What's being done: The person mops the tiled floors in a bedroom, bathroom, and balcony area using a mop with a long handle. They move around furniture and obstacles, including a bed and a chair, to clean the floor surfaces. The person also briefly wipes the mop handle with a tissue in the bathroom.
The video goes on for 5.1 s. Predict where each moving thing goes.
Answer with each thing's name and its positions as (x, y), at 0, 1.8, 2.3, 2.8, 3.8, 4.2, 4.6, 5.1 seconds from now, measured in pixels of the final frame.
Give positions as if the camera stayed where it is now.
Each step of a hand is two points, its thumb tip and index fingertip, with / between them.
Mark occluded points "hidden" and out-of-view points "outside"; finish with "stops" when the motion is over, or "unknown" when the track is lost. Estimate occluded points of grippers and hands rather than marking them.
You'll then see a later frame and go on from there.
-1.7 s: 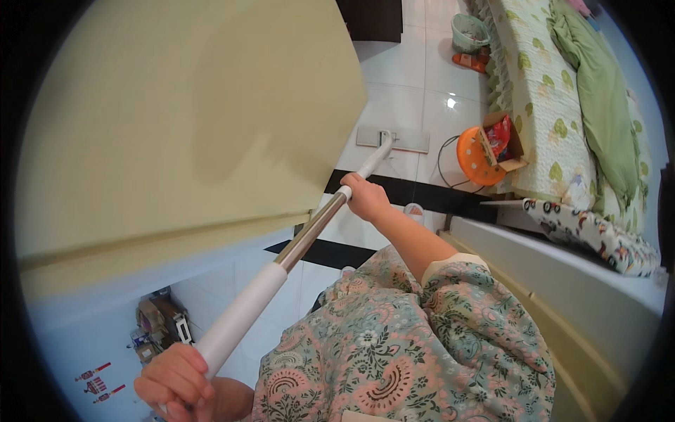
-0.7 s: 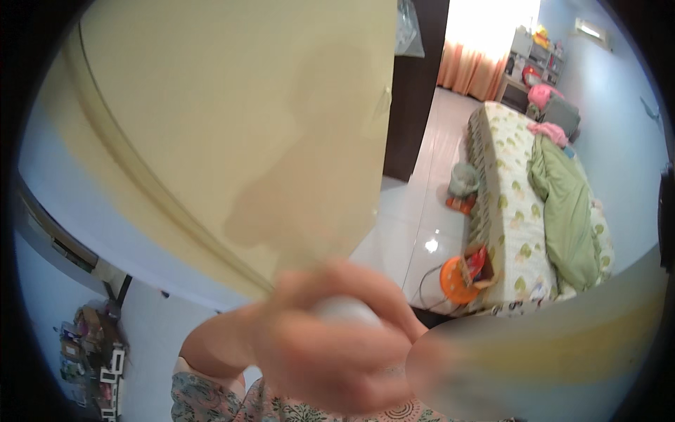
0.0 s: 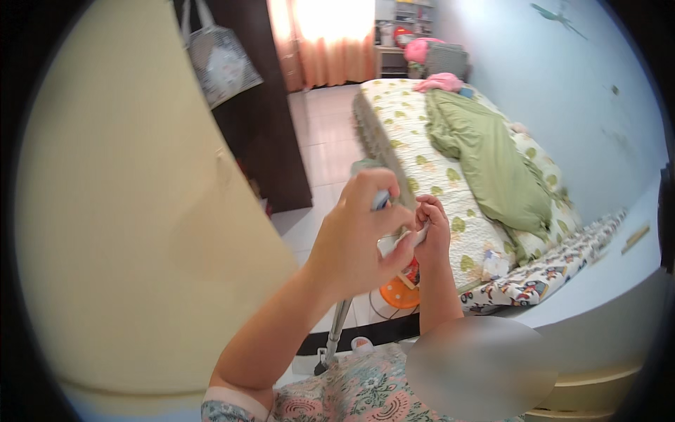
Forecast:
long-handled flat mop: (344, 306) (374, 300) (365, 309) (379, 335) (443, 258) (381, 240) (245, 273) (229, 292)
crumpled white tissue: (406, 241) hidden hidden hidden (589, 214) (450, 174) (258, 217) (238, 196)
pale yellow door: (137, 222) (137, 222) (137, 222) (137, 222) (137, 222) (137, 222) (137, 222) (127, 263)
left hand: (397, 231)/(404, 227) (433, 369)/(431, 359) (423, 376)/(420, 366) (411, 365)/(406, 352) (454, 272)/(449, 267) (396, 243)/(390, 241) (260, 265)/(255, 269) (240, 282)/(237, 290)

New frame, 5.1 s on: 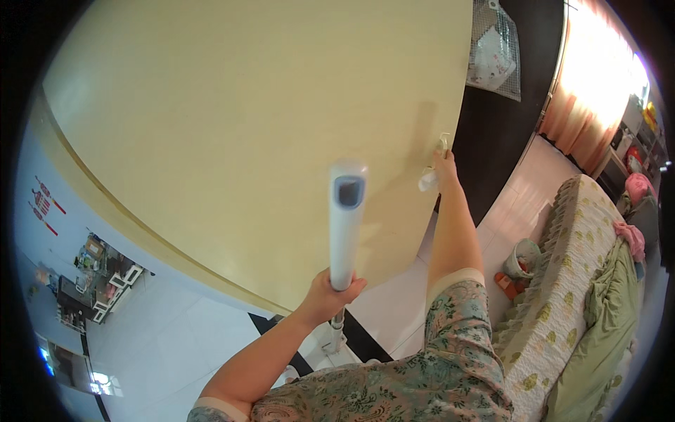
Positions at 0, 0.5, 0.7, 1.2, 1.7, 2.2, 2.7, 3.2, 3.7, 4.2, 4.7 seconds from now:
long-handled flat mop: (341, 280) (334, 292) (260, 312) (189, 364) (184, 401) (169, 407) (157, 397) (129, 398) (149, 385) (170, 388) (138, 366)
crumpled white tissue: (428, 180) (455, 237) (459, 282) (453, 402) outside outside outside (263, 415) (209, 393) (223, 403) (176, 368)
pale yellow door: (274, 137) (298, 161) (314, 193) (304, 272) (299, 327) (307, 340) (318, 348) (339, 344) stops
left hand: (360, 282)/(350, 286) (355, 297)/(345, 299) (284, 321)/(272, 321) (181, 345)/(175, 347) (167, 388)/(163, 390) (152, 391)/(149, 394) (146, 382)/(143, 384) (102, 383)/(95, 357) (81, 378)/(79, 369) (110, 378)/(108, 375) (85, 368)/(84, 365)
right hand: (436, 151)/(442, 150) (478, 205)/(475, 208) (502, 259)/(499, 259) (491, 390)/(490, 385) outside outside outside (278, 406)/(283, 403) (222, 384)/(222, 385) (229, 390)/(235, 393) (181, 358)/(189, 361)

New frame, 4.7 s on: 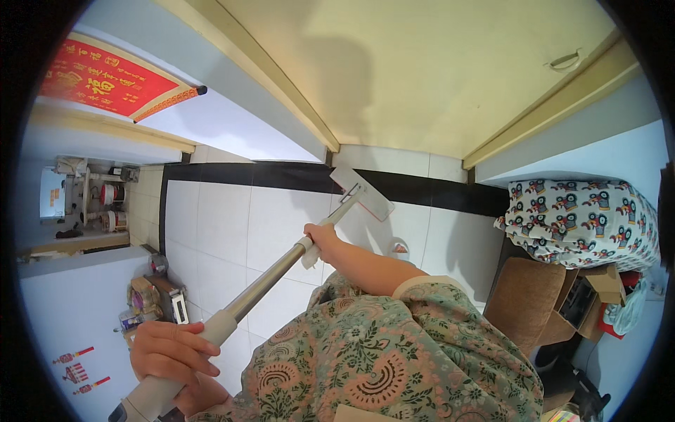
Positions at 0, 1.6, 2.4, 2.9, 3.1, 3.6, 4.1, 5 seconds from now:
long-handled flat mop: (276, 272) (186, 270) (186, 281) (205, 282) (199, 281) (137, 304) (101, 329) (70, 264)
crumpled white tissue: (310, 256) (237, 265) (241, 268) (270, 265) (260, 263) (176, 292) (170, 247) (121, 231)
left hand: (204, 382)/(197, 379) (112, 315)/(111, 311) (110, 322)/(106, 322) (128, 314)/(127, 312) (124, 310)/(123, 307) (107, 313)/(112, 313) (99, 338)/(105, 339) (66, 275)/(71, 276)
right hand: (305, 228)/(315, 228) (233, 239)/(241, 243) (232, 246)/(234, 253) (261, 242)/(264, 246) (254, 242)/(256, 248) (163, 272)/(168, 279) (162, 233)/(163, 238) (115, 228)/(121, 234)

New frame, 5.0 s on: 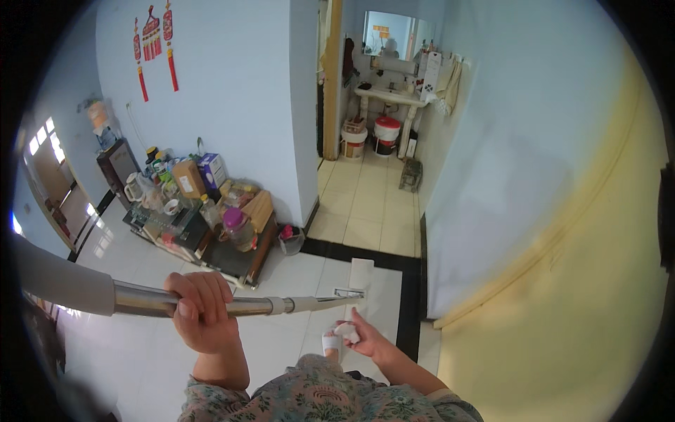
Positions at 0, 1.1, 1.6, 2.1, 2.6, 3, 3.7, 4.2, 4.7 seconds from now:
long-handled flat mop: (243, 307) (383, 113) (362, 86) (343, 69) (309, 70) (289, 72) (258, 72) (228, 81) (223, 81)
crumpled white tissue: (347, 332) (394, 165) (370, 130) (350, 98) (330, 100) (316, 110) (280, 109) (259, 110) (250, 100)
left hand: (178, 299)/(193, 303) (392, 100)/(389, 104) (370, 72)/(368, 76) (351, 58)/(350, 60) (322, 49)/(321, 52) (305, 41)/(305, 44) (271, 67)/(268, 68) (250, 54)/(248, 54) (233, 56)/(231, 57)
right hand: (355, 308)/(340, 321) (388, 160)/(384, 160) (369, 121)/(365, 128) (343, 94)/(342, 93) (322, 98)/(317, 97) (306, 109)/(301, 106) (270, 91)/(267, 91) (255, 105)/(256, 106) (246, 97)/(245, 98)

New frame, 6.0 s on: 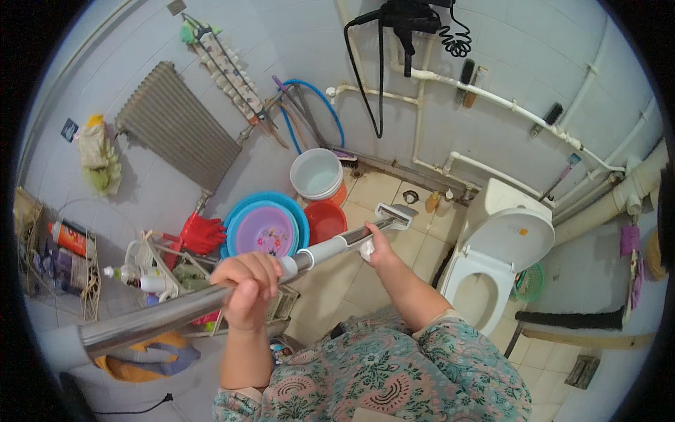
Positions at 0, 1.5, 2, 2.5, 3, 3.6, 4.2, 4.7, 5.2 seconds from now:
long-handled flat mop: (290, 266) (317, 113) (307, 166) (319, 170) (319, 130) (318, 144) (347, 180) (330, 173) (334, 171)
crumpled white tissue: (367, 250) (412, 184) (357, 196) (367, 187) (343, 113) (341, 122) (352, 145) (342, 141) (332, 138)
left hand: (250, 284)/(248, 289) (316, 103)/(309, 105) (272, 112)/(272, 124) (331, 141)/(323, 139) (346, 118)/(345, 119) (347, 129)/(339, 112) (344, 132)/(338, 143) (91, 142)/(101, 138) (321, 130)/(316, 139)
right hand: (367, 221)/(365, 229) (413, 165)/(408, 168) (361, 176)/(353, 178) (376, 168)/(368, 169) (356, 124)/(351, 122) (375, 148)/(366, 152) (379, 170)/(377, 173) (383, 170)/(383, 173) (365, 169)/(364, 172)

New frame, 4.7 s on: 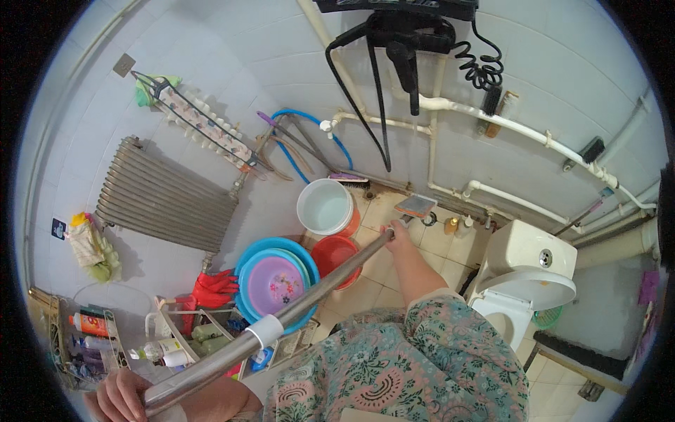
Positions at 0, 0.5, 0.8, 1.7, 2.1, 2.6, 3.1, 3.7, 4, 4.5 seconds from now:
long-handled flat mop: (316, 292) (326, 269) (317, 261) (309, 271) (327, 271) (346, 299) (332, 292) (353, 264) (329, 259) (334, 256)
crumpled white tissue: (312, 314) (300, 309) (274, 292) (296, 306) (351, 272) (370, 280) (351, 278) (339, 275) (313, 265) (315, 280)
left hand: outside/(108, 410) (283, 307)/(282, 309) (259, 285)/(245, 285) (256, 279)/(265, 290) (345, 257)/(343, 262) (370, 268)/(376, 255) (363, 262)/(370, 245) (361, 245)/(366, 233) (341, 241)/(353, 231) (341, 243)/(347, 232)
right hand: (390, 220)/(389, 223) (368, 227)/(367, 231) (372, 227)/(369, 229) (384, 214)/(382, 219) (378, 218)/(378, 222) (381, 235)/(382, 238) (374, 231)/(371, 235) (390, 221)/(386, 224) (381, 220)/(380, 223) (368, 211)/(367, 214)

